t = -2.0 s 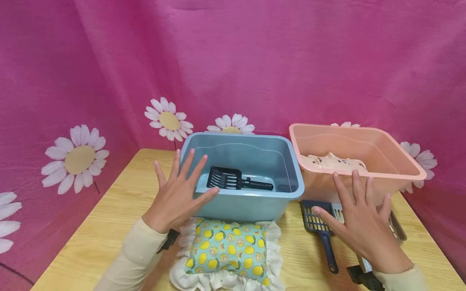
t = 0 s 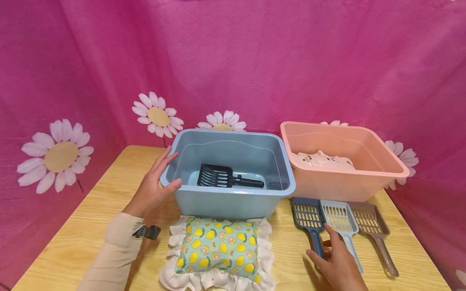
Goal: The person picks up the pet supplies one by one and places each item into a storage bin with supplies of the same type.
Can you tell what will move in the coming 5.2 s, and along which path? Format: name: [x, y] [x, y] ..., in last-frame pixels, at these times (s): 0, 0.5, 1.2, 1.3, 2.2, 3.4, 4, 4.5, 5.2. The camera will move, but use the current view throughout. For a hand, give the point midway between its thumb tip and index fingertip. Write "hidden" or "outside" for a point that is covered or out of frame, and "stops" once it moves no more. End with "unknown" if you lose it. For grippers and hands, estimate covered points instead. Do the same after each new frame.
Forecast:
dark blue litter scoop: [310, 225] [310, 225] [313, 225] [313, 225] [317, 221] [343, 203] [315, 182] [288, 168] [267, 158]
right hand: [315, 231] [318, 237] [327, 236] [329, 237] [331, 234] [360, 220] [333, 198] [310, 182] [288, 168]

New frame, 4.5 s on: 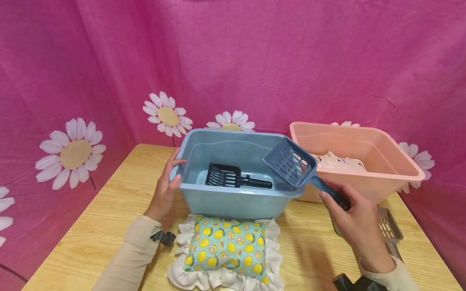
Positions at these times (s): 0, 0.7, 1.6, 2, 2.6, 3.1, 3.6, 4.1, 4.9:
dark blue litter scoop: [299, 169] [277, 158] [234, 158] [226, 165] [225, 167] [225, 172] [227, 176] hidden hidden
right hand: [321, 184] [299, 169] [260, 162] [250, 164] [248, 167] [248, 169] [247, 170] [246, 170] [262, 167]

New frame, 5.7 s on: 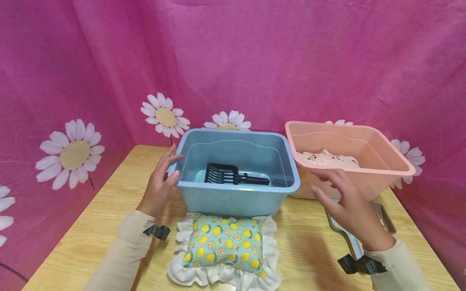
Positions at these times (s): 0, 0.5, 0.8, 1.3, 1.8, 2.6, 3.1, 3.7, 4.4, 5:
light blue litter scoop: [344, 229] [344, 229] [344, 229] [344, 229] [344, 229] [344, 229] [342, 212] [342, 216] [340, 195] [325, 171]
right hand: [311, 180] [334, 196] [344, 206] [354, 226] [351, 235] [351, 239] [359, 242] [358, 239] [364, 231] [362, 216]

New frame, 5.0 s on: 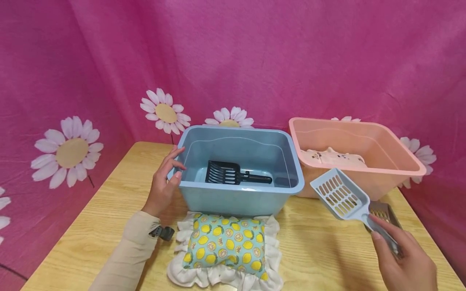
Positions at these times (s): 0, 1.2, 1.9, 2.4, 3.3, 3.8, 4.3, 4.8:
light blue litter scoop: [349, 203] [301, 171] [275, 159] [260, 157] [246, 160] [240, 160] [239, 167] [237, 171]
right hand: [369, 219] [322, 186] [297, 171] [282, 166] [269, 164] [264, 164] [263, 167] [260, 169]

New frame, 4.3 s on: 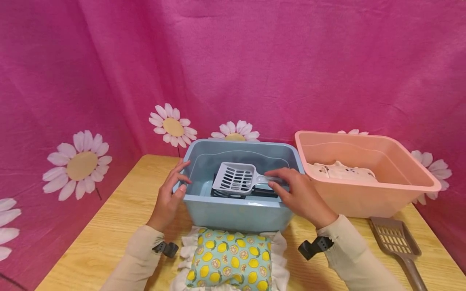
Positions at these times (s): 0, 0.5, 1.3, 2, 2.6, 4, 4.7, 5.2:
light blue litter scoop: [245, 179] [242, 183] [243, 189] hidden hidden hidden hidden hidden
right hand: [269, 179] [266, 182] [263, 183] [263, 180] [290, 176] [377, 216] [404, 241] [411, 250]

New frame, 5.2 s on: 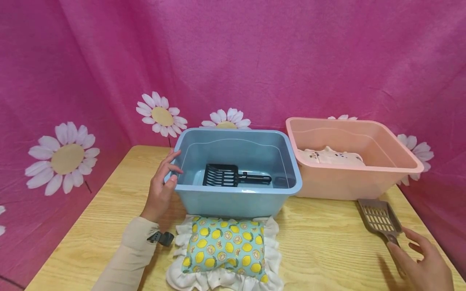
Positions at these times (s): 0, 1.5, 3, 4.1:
brown litter scoop: [383, 226] [380, 224] [389, 220] [375, 200]
right hand: [394, 230] [395, 239] [409, 236] [398, 220]

